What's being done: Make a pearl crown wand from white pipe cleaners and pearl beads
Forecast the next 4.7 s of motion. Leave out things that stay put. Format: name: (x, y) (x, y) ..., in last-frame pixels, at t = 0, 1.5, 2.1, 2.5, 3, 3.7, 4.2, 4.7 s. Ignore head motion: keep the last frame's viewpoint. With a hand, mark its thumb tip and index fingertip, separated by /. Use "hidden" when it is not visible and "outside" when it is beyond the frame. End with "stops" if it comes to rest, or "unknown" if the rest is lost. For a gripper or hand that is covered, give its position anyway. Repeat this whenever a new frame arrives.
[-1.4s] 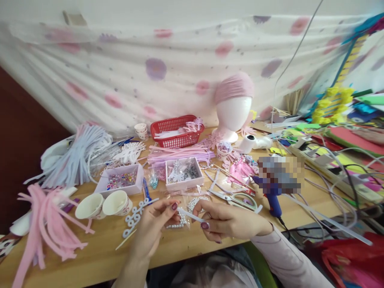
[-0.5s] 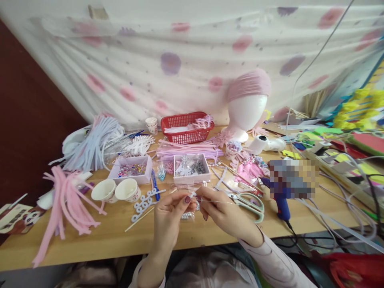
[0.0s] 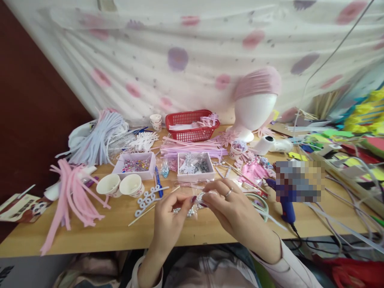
white pipe cleaner: (199, 198) (192, 202) (190, 205) (182, 201) (185, 203) (184, 161) (200, 126) (194, 131)
thin white wire: hidden (220, 255) (226, 216) (201, 207) (217, 212) (209, 157) (216, 147) (223, 136)
left hand: (192, 197)/(192, 204) (192, 199)/(192, 208) (186, 203)/(186, 209) (171, 201)/(174, 206) (176, 207)/(175, 212) (175, 153)/(176, 155) (192, 121)/(190, 129) (183, 122)/(181, 125)
right hand: (208, 199)/(206, 206) (198, 200)/(196, 206) (193, 197)/(193, 205) (186, 213)/(185, 222) (194, 196)/(193, 207) (190, 170)/(194, 180) (209, 128)/(209, 137) (204, 143)/(212, 154)

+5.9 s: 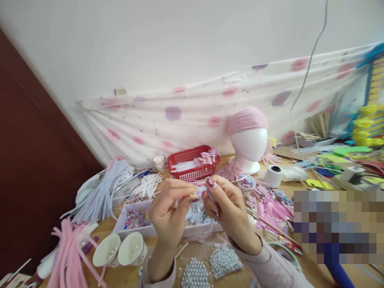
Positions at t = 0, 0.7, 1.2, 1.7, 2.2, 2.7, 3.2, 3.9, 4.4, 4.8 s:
white pipe cleaner: (201, 190) (206, 211) (210, 216) (198, 219) (220, 180) (206, 186) (236, 244) (203, 184) (215, 207) (214, 225)
thin white wire: (235, 181) (237, 207) (260, 235) hidden hidden hidden hidden (216, 180) hidden hidden
left hand: (194, 193)/(197, 194) (182, 191)/(187, 207) (186, 197)/(187, 209) (182, 186)/(181, 199) (193, 195)/(194, 201) (173, 188)/(175, 203) (192, 193)/(191, 200) (194, 215)/(202, 215) (170, 187)/(172, 201) (186, 189)/(188, 197)
right hand: (209, 179)/(206, 201) (205, 196)/(205, 225) (210, 201)/(209, 216) (202, 204)/(192, 201) (204, 192)/(212, 209) (198, 196)/(193, 200) (200, 218)/(193, 217) (194, 203)/(206, 209) (183, 213)/(189, 206) (198, 209)/(194, 211)

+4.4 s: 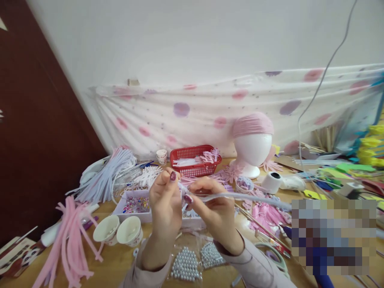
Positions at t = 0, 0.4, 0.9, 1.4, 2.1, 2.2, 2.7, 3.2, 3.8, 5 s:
white pipe cleaner: (216, 196) (213, 211) (213, 177) (210, 170) (215, 179) (215, 179) (203, 168) (198, 178) (187, 188) (195, 188)
thin white wire: hidden hidden hidden hidden (222, 172) (221, 171) (197, 172) (183, 173) (188, 182) (198, 185)
left hand: (177, 173)/(177, 187) (191, 178)/(191, 185) (191, 184)/(195, 190) (179, 172)/(181, 177) (188, 179)/(189, 188) (189, 178)/(189, 188) (164, 165)/(165, 172) (166, 162)/(172, 166) (178, 169)/(173, 173) (184, 172)/(189, 166)
right hand: (186, 198)/(192, 193) (200, 196)/(197, 197) (207, 182)/(212, 198) (209, 178)/(203, 177) (201, 183)/(200, 186) (200, 184)/(200, 186) (209, 173)/(221, 185) (195, 182)/(190, 190) (190, 189)/(180, 193) (196, 188)/(192, 198)

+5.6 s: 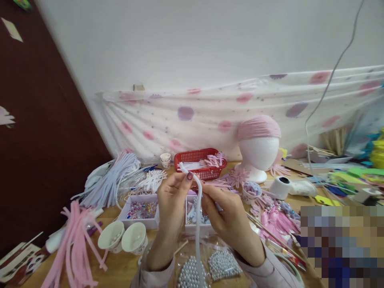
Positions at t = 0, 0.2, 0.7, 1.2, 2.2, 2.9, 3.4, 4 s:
white pipe cleaner: (199, 194) (200, 193) (196, 185) (204, 190) (201, 184) (199, 184) (201, 199) (193, 182)
thin white wire: (202, 187) (202, 188) (199, 186) (199, 185) (197, 182) (213, 184) (219, 204) (218, 169)
left hand: (192, 174)/(194, 180) (190, 177)/(190, 186) (192, 173)/(188, 173) (193, 175)/(187, 174) (184, 178)/(178, 161) (180, 183)/(188, 182) (193, 199)/(190, 202) (184, 177)/(186, 180)
right hand: (203, 195)/(190, 192) (202, 194)/(191, 190) (203, 190)/(196, 191) (203, 193)/(199, 203) (208, 187)/(208, 197) (205, 189)/(204, 177) (214, 193)/(210, 197) (202, 194)/(194, 198)

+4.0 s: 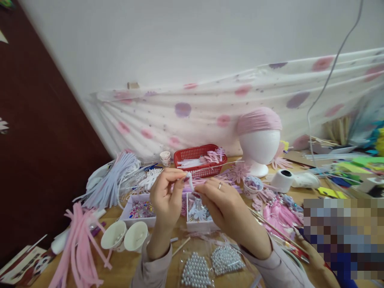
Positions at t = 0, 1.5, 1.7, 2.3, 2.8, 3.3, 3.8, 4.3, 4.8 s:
white pipe cleaner: (191, 181) (201, 196) (191, 186) (189, 185) (203, 202) (205, 193) (190, 188) (218, 199) (207, 180)
thin white wire: (216, 166) (222, 206) (219, 173) (217, 178) (237, 234) (216, 189) (214, 169) (256, 231) (234, 183)
left hand: (181, 176)/(183, 179) (190, 195)/(192, 199) (181, 176)/(183, 177) (180, 178)/(179, 181) (184, 201)/(185, 207) (186, 187)/(189, 190) (172, 175)/(171, 178) (191, 204)/(195, 208) (188, 186)/(192, 189)
right hand: (200, 193)/(193, 197) (211, 190)/(211, 202) (197, 206)/(204, 222) (195, 201)/(201, 216) (222, 184)/(218, 190) (224, 203)/(222, 215) (197, 216)/(207, 230) (236, 175)/(235, 186) (209, 202)/(200, 170)

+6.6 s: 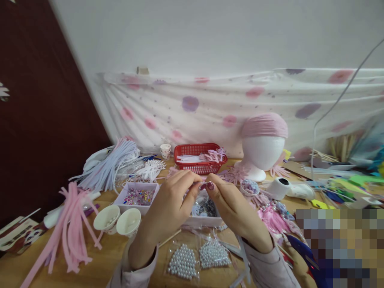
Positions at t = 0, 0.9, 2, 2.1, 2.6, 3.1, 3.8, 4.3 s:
white pipe cleaner: (203, 183) (191, 179) (204, 187) (209, 201) (197, 181) (209, 184) (212, 182) (220, 185)
thin white wire: (234, 181) (213, 165) (227, 219) (229, 226) (210, 159) (230, 212) (232, 201) (232, 206)
left hand: (199, 184)/(204, 189) (177, 177)/(188, 179) (179, 186)/(194, 191) (185, 200)/(200, 211) (179, 171)/(192, 168) (188, 189)/(200, 195) (192, 190)/(202, 197) (189, 192)/(203, 198)
right hand: (205, 183)/(209, 199) (200, 191)/(205, 205) (221, 187)/(216, 197) (228, 180)/(222, 185) (202, 205)/(216, 219) (220, 173)/(220, 183) (221, 173)/(225, 185) (240, 175)/(238, 188)

